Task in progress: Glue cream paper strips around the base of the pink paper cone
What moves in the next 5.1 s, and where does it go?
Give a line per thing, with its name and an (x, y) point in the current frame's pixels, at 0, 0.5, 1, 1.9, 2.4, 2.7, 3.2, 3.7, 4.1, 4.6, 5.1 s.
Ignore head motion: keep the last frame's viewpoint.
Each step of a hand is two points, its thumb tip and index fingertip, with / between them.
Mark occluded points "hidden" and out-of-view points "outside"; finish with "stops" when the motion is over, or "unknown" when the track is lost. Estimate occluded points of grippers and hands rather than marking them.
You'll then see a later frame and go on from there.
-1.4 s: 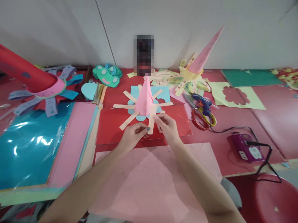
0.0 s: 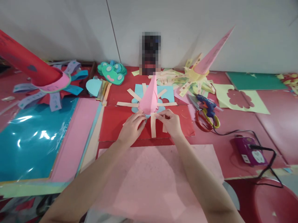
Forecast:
left hand: (145, 121)/(147, 120) (145, 122)/(147, 121) (145, 122)/(150, 118) (147, 123)/(150, 118) (148, 123)/(150, 118) (148, 123)/(150, 118) (153, 131)/(155, 123) (153, 134)/(156, 124) (153, 134)/(157, 125) (151, 131)/(155, 121) (152, 132)/(157, 122)

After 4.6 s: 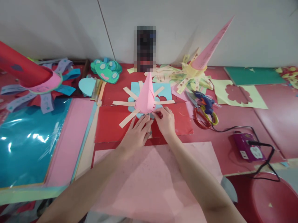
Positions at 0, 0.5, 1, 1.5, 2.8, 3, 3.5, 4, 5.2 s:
left hand: (148, 130)/(153, 120) (149, 132)/(154, 122) (149, 131)/(154, 122) (152, 134)/(153, 128) (148, 135)/(149, 137) (149, 135)/(150, 137) (149, 135)/(149, 137) (152, 131)/(152, 127) (150, 131)/(149, 119)

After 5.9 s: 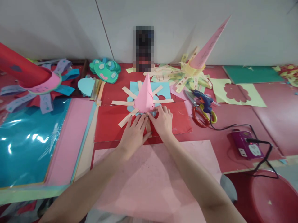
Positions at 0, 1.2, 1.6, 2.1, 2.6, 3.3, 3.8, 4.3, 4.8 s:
left hand: (149, 130)/(147, 117) (148, 130)/(148, 118) (148, 131)/(148, 118) (149, 130)/(148, 118) (149, 130)/(149, 118) (151, 130)/(148, 117) (150, 129)/(149, 117) (150, 129)/(149, 118) (143, 76)/(142, 75)
right hand: (149, 111)/(153, 111) (148, 112)/(153, 112) (149, 112)/(153, 112) (149, 111)/(153, 112) (150, 111)/(153, 112) (149, 111)/(152, 112) (149, 111)/(152, 111) (149, 111)/(152, 112) (181, 99)/(173, 107)

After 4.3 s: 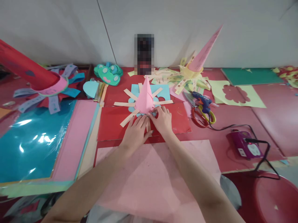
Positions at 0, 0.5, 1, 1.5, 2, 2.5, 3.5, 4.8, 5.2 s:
cream paper strip: (149, 125) (149, 125) (140, 121) (128, 115) (131, 112) (131, 112) (131, 112) hidden hidden
blue hot glue gun: (202, 100) (202, 100) (202, 100) (202, 100) (201, 99) (203, 101) (208, 93) (165, 103) (164, 104)
left hand: (151, 129)/(149, 118) (144, 79)/(143, 78) (144, 62)/(142, 68) (145, 70)/(146, 74) (128, 99)/(130, 96) (133, 112)/(132, 107) (132, 113)/(132, 109) (136, 115)/(139, 111) (139, 117)/(141, 115)
right hand: (150, 111)/(153, 113) (180, 100)/(172, 108) (176, 99)/(172, 107) (184, 98)/(179, 105) (203, 102)/(203, 104) (203, 106)/(205, 107) (202, 99)/(205, 103) (168, 109)/(171, 102) (166, 109)/(169, 103)

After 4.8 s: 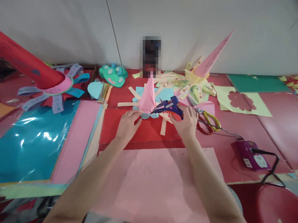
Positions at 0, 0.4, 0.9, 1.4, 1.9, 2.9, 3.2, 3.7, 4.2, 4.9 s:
blue hot glue gun: (169, 107) (168, 108) (166, 108) (167, 108) (167, 108) (165, 110) (192, 102) (207, 109) (210, 110) (210, 110)
right hand: (172, 113)/(175, 106) (171, 114)/(173, 107) (171, 114)/(172, 108) (172, 114)/(172, 108) (173, 114)/(173, 108) (173, 113)/(169, 108) (189, 110)/(199, 101) (203, 111)/(215, 108) (167, 119)/(172, 122) (167, 125)/(166, 122)

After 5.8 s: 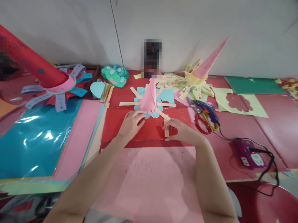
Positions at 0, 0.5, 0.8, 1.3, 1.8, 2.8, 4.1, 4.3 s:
cream paper strip: (166, 127) (166, 127) (166, 127) (166, 127) (167, 123) (164, 125) (158, 117) (158, 117)
left hand: (142, 119)/(146, 118) (142, 119)/(145, 118) (142, 119)/(145, 118) (162, 143)/(164, 141) (162, 141)/(168, 135) (158, 138)/(166, 139) (147, 119)/(148, 119) (153, 121)/(151, 126)
right hand: (166, 138)/(165, 132) (167, 138)/(168, 136) (169, 139)/(169, 137) (169, 123)/(168, 128) (168, 123)/(169, 128) (170, 109)/(172, 116) (162, 111)/(161, 120) (161, 111)/(159, 119)

